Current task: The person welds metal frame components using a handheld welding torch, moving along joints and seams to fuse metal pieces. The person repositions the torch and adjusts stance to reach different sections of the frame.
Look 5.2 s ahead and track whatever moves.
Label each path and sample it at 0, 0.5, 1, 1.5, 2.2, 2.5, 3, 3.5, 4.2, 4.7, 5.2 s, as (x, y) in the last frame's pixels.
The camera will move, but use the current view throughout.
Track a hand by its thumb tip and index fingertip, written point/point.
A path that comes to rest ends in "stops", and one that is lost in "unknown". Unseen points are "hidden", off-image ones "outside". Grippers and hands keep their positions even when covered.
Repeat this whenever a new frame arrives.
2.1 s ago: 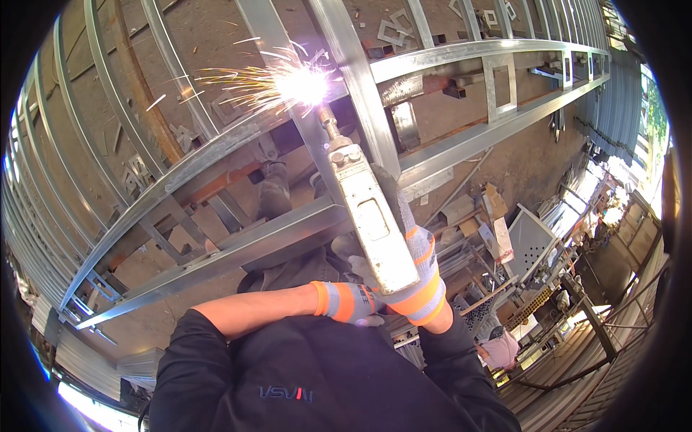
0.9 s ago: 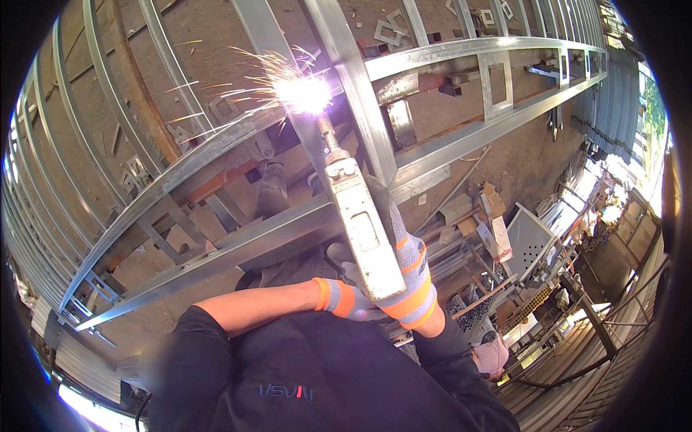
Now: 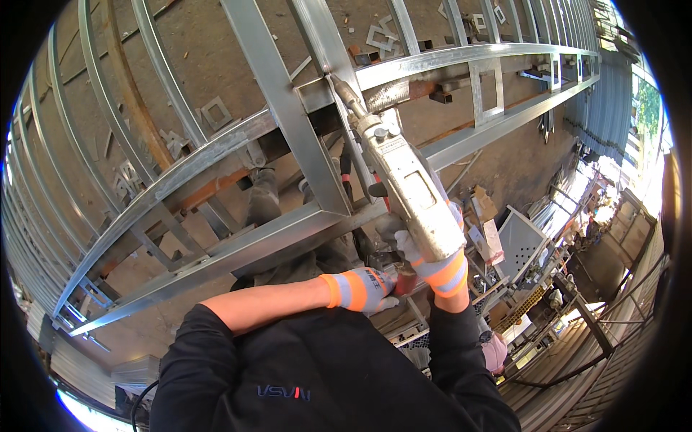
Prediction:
silver handheld welding torch: (411, 186) (413, 185) (405, 186) (414, 179) (416, 181) (414, 188) (412, 192) (411, 197) (410, 202) (424, 172) (413, 160)
left hand: (397, 303)/(389, 290) (405, 302)/(397, 291) (407, 303)/(411, 290) (409, 306)/(400, 295) (402, 309)/(398, 299) (395, 308)/(398, 299) (401, 312)/(399, 303) (400, 314)/(400, 306) (400, 317)/(398, 307) (409, 292)/(409, 282) (415, 287)/(412, 276)
right hand: (393, 225)/(395, 183) (392, 227)/(396, 178) (389, 226)/(395, 161) (392, 226)/(393, 176) (393, 229)/(393, 182) (392, 232)/(392, 184) (389, 239)/(393, 189) (388, 243)/(390, 204) (390, 247)/(393, 210) (405, 227)/(401, 196) (401, 216)/(395, 187)

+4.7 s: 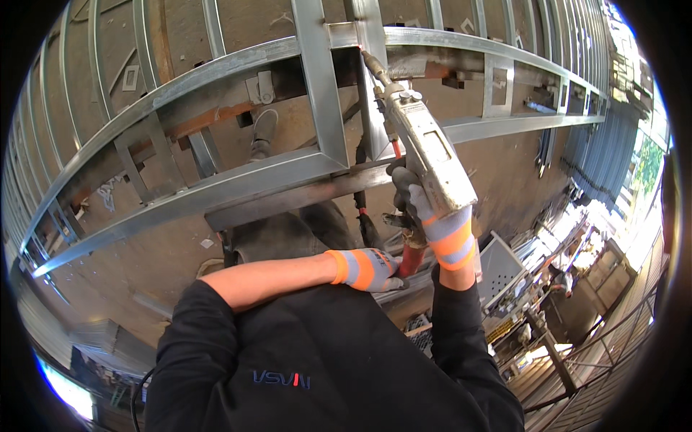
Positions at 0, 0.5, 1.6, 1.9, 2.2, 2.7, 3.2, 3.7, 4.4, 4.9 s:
silver handheld welding torch: (427, 149) (419, 131) (430, 196) (432, 198) (433, 198) (437, 202) (437, 205) (441, 206) (443, 211) (445, 212)
left hand: (391, 282)/(392, 273) (398, 277)/(395, 266) (474, 265)/(474, 260) (476, 268)/(478, 262) (474, 266)/(477, 257) (472, 267)/(476, 264) (477, 269)/(478, 264) (476, 272)/(479, 266) stops
right hand: (405, 189)/(404, 157) (403, 172)/(401, 143) (426, 241)/(410, 203) (428, 242)/(413, 214) (430, 243)/(414, 212) (431, 246)/(416, 213) (428, 256)/(418, 214) (437, 251)/(424, 218) (433, 253)/(422, 218) (437, 259)/(426, 219)

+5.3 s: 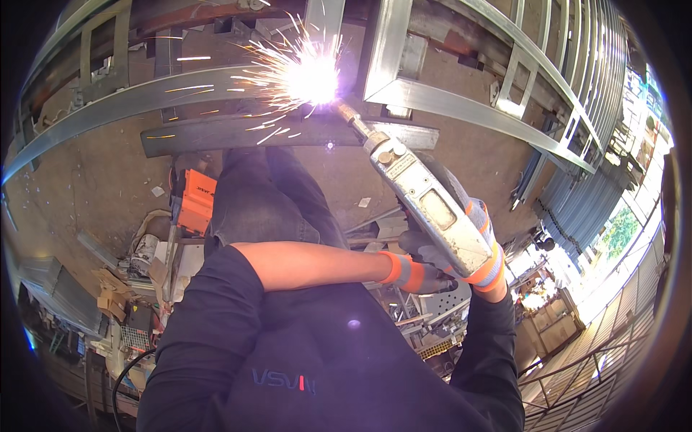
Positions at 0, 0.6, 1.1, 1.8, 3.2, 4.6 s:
silver handheld welding torch: (430, 203) (430, 207) (435, 218) (426, 189) (432, 193) (429, 199)
left hand: (448, 287)/(454, 279) (449, 288)/(453, 280) (445, 278)/(454, 277) (435, 277)/(436, 275) (444, 281)/(448, 269) (446, 280)/(451, 272)
right hand: (419, 250)/(414, 205) (419, 251)/(417, 203) (425, 271)/(423, 208) (411, 228)/(410, 157) (415, 217)/(407, 178) (416, 229)/(407, 192)

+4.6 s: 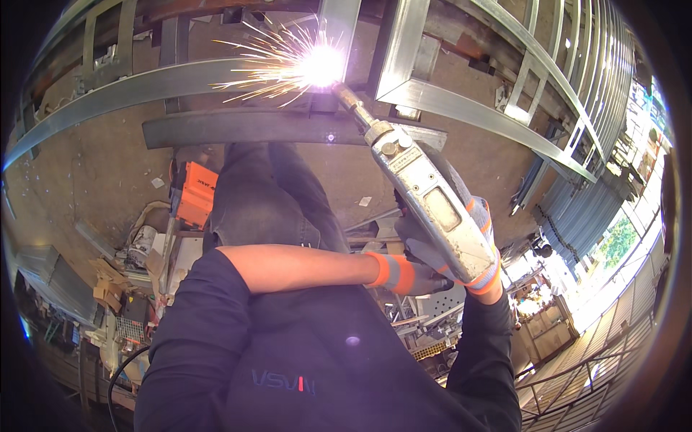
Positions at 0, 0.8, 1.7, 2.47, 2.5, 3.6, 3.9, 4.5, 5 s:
silver handheld welding torch: (434, 202) (442, 220) (431, 220) (430, 222) (430, 221) (427, 218) (429, 221) (429, 224) (460, 254)
left hand: (446, 284)/(451, 276) (440, 293)/(445, 285) (438, 289)/(445, 282) (437, 291)/(442, 284) (437, 290)/(441, 284) (431, 288)/(443, 284) (435, 290)/(439, 283) (431, 294)/(433, 288) (346, 313)/(346, 294)
right hand: (422, 233)/(414, 194) (418, 251)/(419, 199) (415, 260)/(409, 211) (418, 255)/(412, 211) (419, 254)/(412, 211) (407, 248)/(406, 210) (410, 255)/(408, 215) (419, 253)/(414, 214) (427, 272)/(457, 223)

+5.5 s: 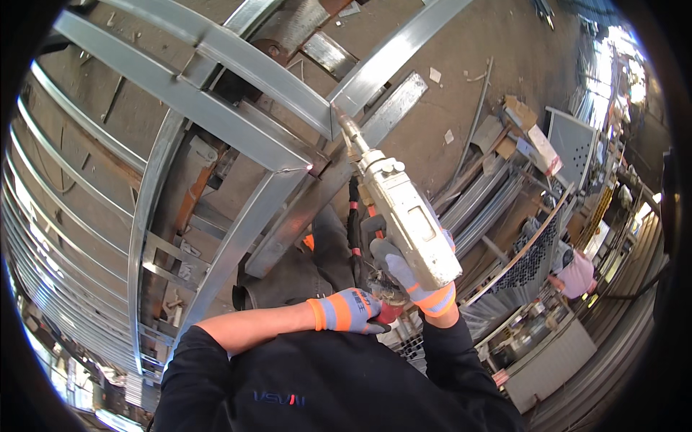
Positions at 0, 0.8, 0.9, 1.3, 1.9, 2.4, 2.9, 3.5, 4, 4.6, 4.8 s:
silver handheld welding torch: (409, 218) (389, 236) (390, 235) (391, 234) (394, 236) (394, 237) (394, 240) (393, 243) stops
left hand: (382, 331)/(371, 316) (364, 336)/(359, 320) (364, 336)/(358, 319) (360, 337)/(351, 322) (358, 340)/(349, 322) stops
right hand: (382, 259)/(390, 207) (356, 268)/(373, 216) (356, 266)/(372, 215) (355, 268)/(368, 219) (356, 265)/(370, 223) (353, 263)/(367, 225) (353, 266)/(367, 227) (353, 274)/(366, 235) stops

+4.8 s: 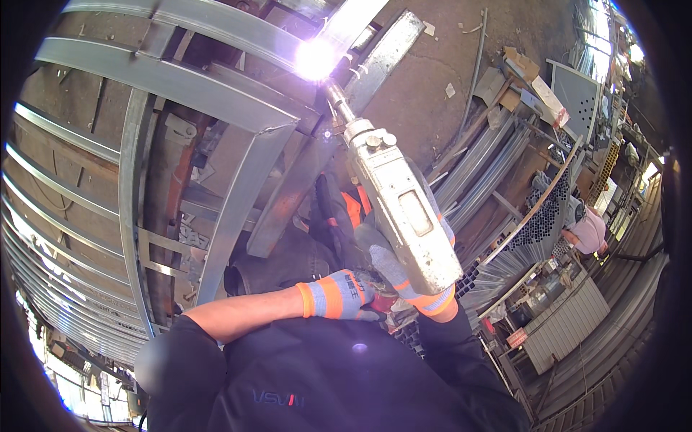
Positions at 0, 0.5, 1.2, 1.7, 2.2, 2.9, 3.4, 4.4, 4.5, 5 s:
silver handheld welding torch: (404, 207) (404, 209) (403, 210) (404, 213) (403, 212) (405, 215) (400, 212) (399, 218) stops
right hand: (360, 249)/(376, 195) (362, 255)/(373, 203) (363, 250)/(374, 198) (373, 256)/(373, 203) (362, 254)/(372, 209) (367, 253)/(379, 199) (360, 254)/(374, 196) (364, 257)/(375, 199) (360, 264)/(371, 202) (359, 263)/(371, 204)

